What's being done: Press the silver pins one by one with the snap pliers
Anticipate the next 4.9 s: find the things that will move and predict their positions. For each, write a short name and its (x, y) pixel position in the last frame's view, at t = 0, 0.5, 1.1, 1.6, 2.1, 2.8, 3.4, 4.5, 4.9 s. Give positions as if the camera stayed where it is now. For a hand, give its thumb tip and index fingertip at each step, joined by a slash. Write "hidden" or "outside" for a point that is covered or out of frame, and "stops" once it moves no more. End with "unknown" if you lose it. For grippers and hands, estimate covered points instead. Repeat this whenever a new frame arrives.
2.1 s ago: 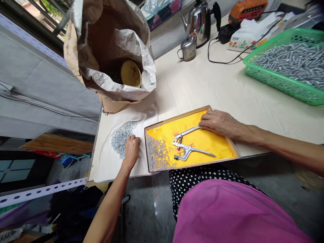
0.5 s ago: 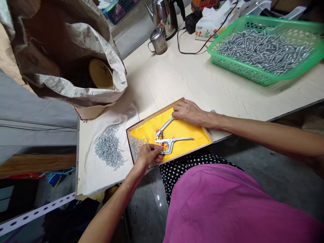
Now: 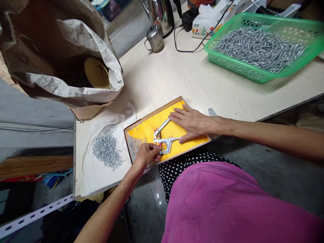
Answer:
silver snap pliers: (167, 140) (167, 139) (173, 134) (164, 132) (162, 136) (162, 131) (166, 146) (168, 140) (167, 140)
small silver pin: hidden hidden hidden hidden hidden hidden hidden (122, 143) (160, 147)
left hand: (165, 147)/(161, 152) (170, 147)/(164, 136) (175, 136)/(172, 137) (176, 145)/(177, 144) (165, 155)/(171, 148) (150, 155)/(146, 143) (119, 145)/(120, 138) (119, 140)/(122, 140) (157, 147)/(159, 148)
right hand: (178, 141)/(169, 121) (177, 138)/(168, 126) (176, 134)/(179, 134) (178, 122)/(179, 123) (174, 116)/(178, 118) (181, 112)/(182, 113) (175, 124)/(178, 124) (176, 139)/(177, 141) (175, 140)/(176, 140)

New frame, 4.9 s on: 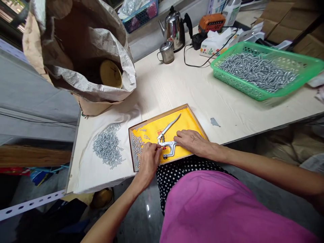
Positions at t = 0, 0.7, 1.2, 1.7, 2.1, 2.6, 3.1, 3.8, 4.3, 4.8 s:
left hand: (160, 148)/(161, 149) (170, 148)/(163, 154) (168, 150)/(164, 154) (168, 150)/(164, 154) (167, 150)/(164, 154) (169, 151)/(164, 155) (171, 151)/(164, 156) (170, 152)/(165, 157) stops
right hand: (177, 143)/(178, 143) (176, 142)/(177, 143) (177, 142)/(177, 144) (177, 145)/(171, 125) (176, 144)/(174, 128) (175, 145)/(172, 127) (175, 146)/(173, 129) (177, 126)/(176, 128) (177, 125)/(176, 128) (176, 143)/(174, 130)

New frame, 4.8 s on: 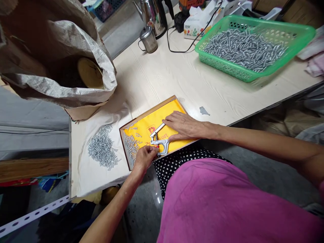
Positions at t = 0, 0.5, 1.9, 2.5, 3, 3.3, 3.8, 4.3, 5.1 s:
silver snap pliers: (163, 142) (162, 142) (165, 131) (165, 130) (164, 133) (164, 133) (164, 135) (164, 137) (166, 133)
small silver pin: (157, 149) (157, 150) hidden hidden (158, 141) (159, 142) (159, 144) (159, 146) hidden
left hand: (160, 148)/(157, 153) (159, 148)/(156, 155) (157, 157)/(159, 157) (146, 153)/(150, 146) (161, 139)/(158, 144) (163, 139)/(159, 145) (164, 143)/(158, 149) (165, 145)/(158, 152) (170, 137)/(164, 122)
right hand: (167, 139)/(164, 125) (166, 144)/(167, 141) (170, 128)/(169, 127) (175, 129)/(176, 129) (175, 131)/(175, 135) (174, 131)/(174, 134) (174, 133)/(174, 135) (174, 137)/(166, 118) (174, 138)/(167, 125)

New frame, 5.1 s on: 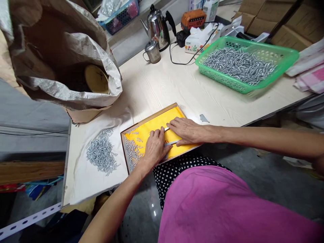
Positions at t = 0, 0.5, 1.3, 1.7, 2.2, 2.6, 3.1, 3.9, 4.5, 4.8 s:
silver snap pliers: (168, 138) (169, 137) (168, 140) (160, 148) (155, 148) (154, 140) (159, 141) (163, 139) stops
small silver pin: hidden hidden hidden hidden hidden hidden (111, 158) (153, 149) (158, 148) (158, 149)
left hand: (171, 142)/(166, 127) (171, 141)/(169, 134) (171, 144)/(165, 131) (112, 155)/(116, 153) (116, 159)/(119, 156) (116, 160)/(120, 159) (113, 157)/(116, 157) (155, 149)/(153, 149) (161, 146)/(158, 151) (161, 147)/(157, 153)
right hand: (175, 144)/(168, 130) (175, 140)/(175, 132) (176, 145)/(167, 129) (167, 148)/(166, 142) (163, 146)/(167, 147) (162, 140)/(166, 140) (165, 142)/(170, 142) (171, 138)/(173, 139) stops

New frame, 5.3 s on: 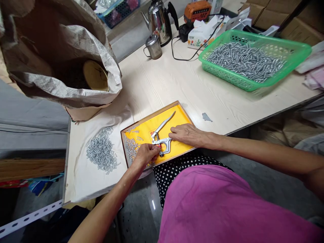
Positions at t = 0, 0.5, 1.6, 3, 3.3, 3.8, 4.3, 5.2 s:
left hand: (164, 149)/(158, 155) (167, 148)/(160, 155) (165, 150)/(160, 159) (164, 137)/(160, 130) (161, 150)/(155, 158) (158, 151)/(157, 156) (160, 152)/(157, 160) (158, 152)/(159, 158)
right hand: (175, 137)/(174, 140) (174, 138)/(173, 140) (174, 139)/(170, 126) (177, 142)/(171, 129) (177, 142)/(173, 136) (176, 143)/(179, 144) stops

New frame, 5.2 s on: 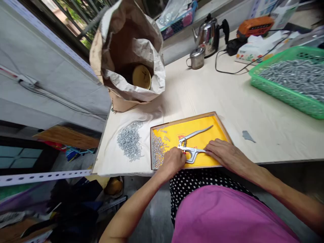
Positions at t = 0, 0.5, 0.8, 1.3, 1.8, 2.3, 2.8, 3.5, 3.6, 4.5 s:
small silver pin: hidden hidden hidden hidden hidden hidden (172, 144) (186, 151) stops
left hand: (183, 154)/(183, 161) (182, 152)/(181, 158) (182, 152)/(182, 158) (165, 151)/(167, 152) (136, 138)/(138, 139) (137, 137)/(139, 139) (174, 145)/(171, 145) (191, 150)/(185, 154) (191, 150)/(185, 154) (191, 152)/(185, 156)
right hand: (205, 152)/(206, 155) (207, 143)/(202, 142) (194, 125)/(195, 128) (198, 126)/(199, 129) (198, 125)/(197, 128) (198, 126)/(195, 128) (196, 125)/(194, 126) (203, 145)/(201, 146) (203, 144)/(201, 146) (200, 149)/(196, 132)

